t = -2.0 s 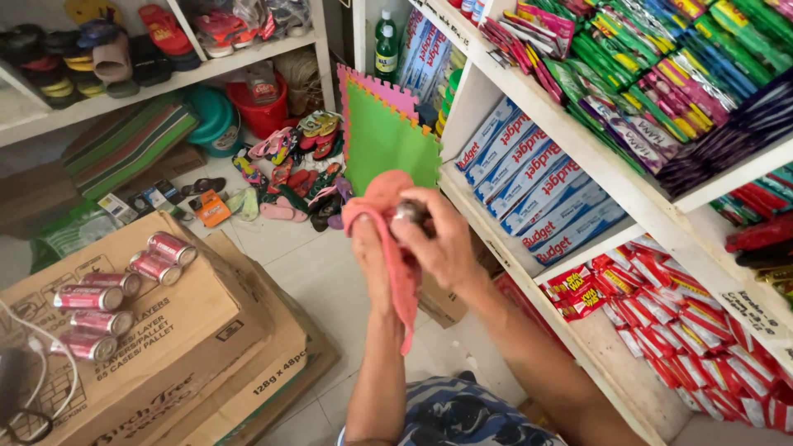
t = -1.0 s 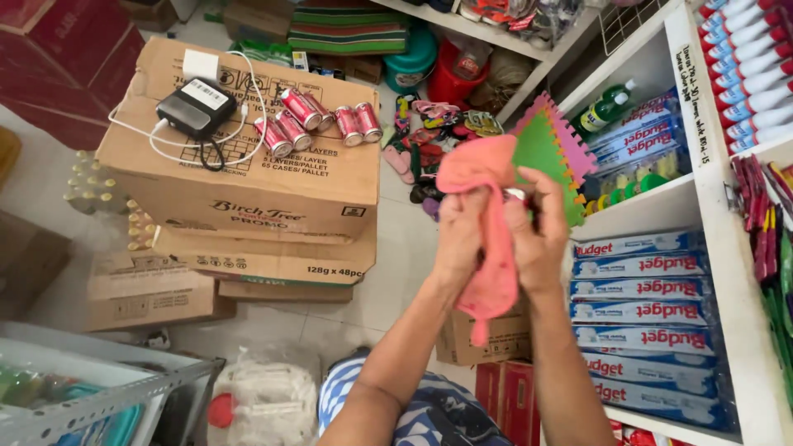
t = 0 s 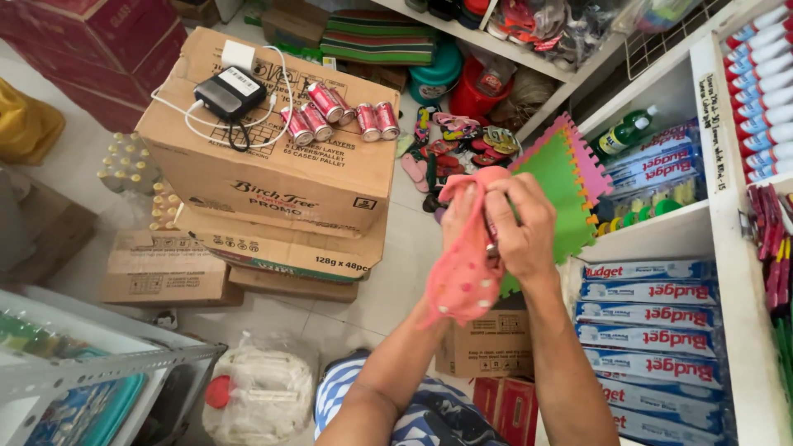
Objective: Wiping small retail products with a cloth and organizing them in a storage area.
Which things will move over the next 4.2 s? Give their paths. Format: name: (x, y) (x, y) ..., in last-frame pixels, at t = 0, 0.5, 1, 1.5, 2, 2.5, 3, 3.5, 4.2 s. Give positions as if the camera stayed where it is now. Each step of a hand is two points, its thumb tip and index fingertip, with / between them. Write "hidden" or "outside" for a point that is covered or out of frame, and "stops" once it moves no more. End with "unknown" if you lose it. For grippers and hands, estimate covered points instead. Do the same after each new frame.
pink cloth: (465, 254) (465, 210) (462, 254) (480, 253) (449, 251) (460, 248) (478, 222) (481, 247) (478, 250)
pack of two red batteries: (492, 238) (485, 225) (477, 212) (480, 216) (482, 220) (495, 224) (511, 221) stops
left hand: (479, 196)/(490, 201) (490, 213)/(478, 188) (454, 195)/(479, 183) (495, 203)/(508, 195) (463, 194)/(483, 175) (478, 188)/(472, 189) (474, 203)/(478, 188) (491, 191)/(493, 185) (480, 196)/(497, 202)
right hand: (493, 192)/(484, 196) (497, 178)/(481, 182) (484, 224)/(476, 187) (513, 212)/(506, 173) (460, 250)/(495, 178) (471, 244)/(506, 188) (491, 235)/(518, 204) (486, 239)/(509, 213) (487, 243)/(517, 209)

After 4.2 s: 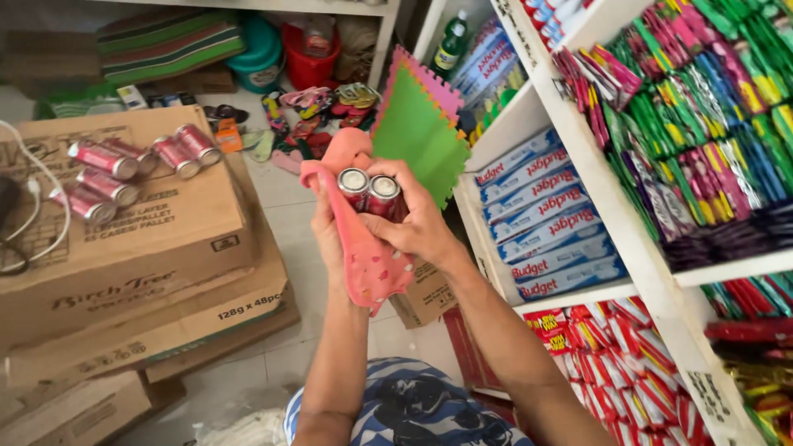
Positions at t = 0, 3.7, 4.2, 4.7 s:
pink cloth: (356, 229) hidden hidden (472, 281)
pack of two red batteries: (368, 193) (617, 270) (609, 271) (606, 266)
right hand: (358, 221)/(369, 173) (643, 279)/(633, 263) (636, 278)/(624, 261) (628, 271)/(623, 253)

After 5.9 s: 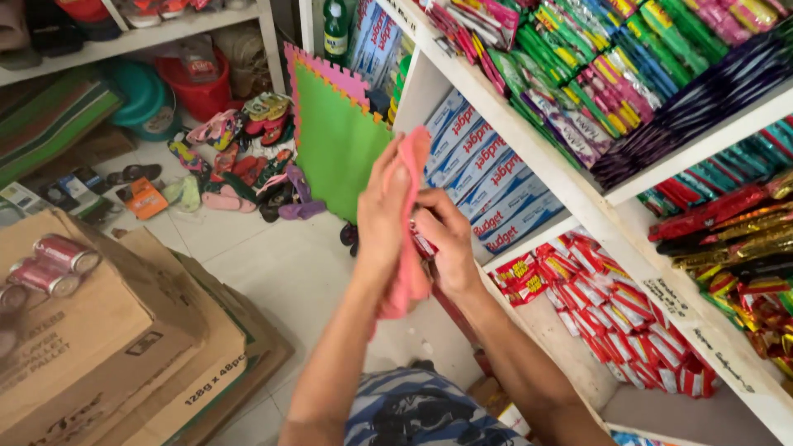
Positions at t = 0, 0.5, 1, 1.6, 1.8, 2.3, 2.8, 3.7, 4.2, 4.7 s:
pink cloth: (410, 235) (408, 215) (375, 220) (304, 217) (281, 228) (273, 271) (308, 261) (360, 223) (394, 267) (447, 241)
pack of two red batteries: (423, 235) (424, 232) (399, 205) (328, 233) (317, 273) (312, 281) (340, 220) (379, 191) (386, 204) (564, 136)
left hand: (405, 172)/(407, 143) (407, 192)/(407, 190) (382, 208)/(369, 202) (333, 226)/(314, 208) (295, 226)/(288, 219) (270, 253)/(264, 241) (259, 240)/(263, 204) (373, 225)/(363, 190) (355, 223)/(373, 203) (428, 211)/(440, 203)
right hand: (420, 208)/(408, 203) (417, 207)/(410, 186) (410, 210)/(410, 173) (337, 251)/(315, 190) (328, 275)/(296, 218) (306, 251)/(289, 242) (354, 166)/(327, 189) (385, 165)/(369, 171) (381, 226)/(381, 187) (553, 157)/(592, 122)

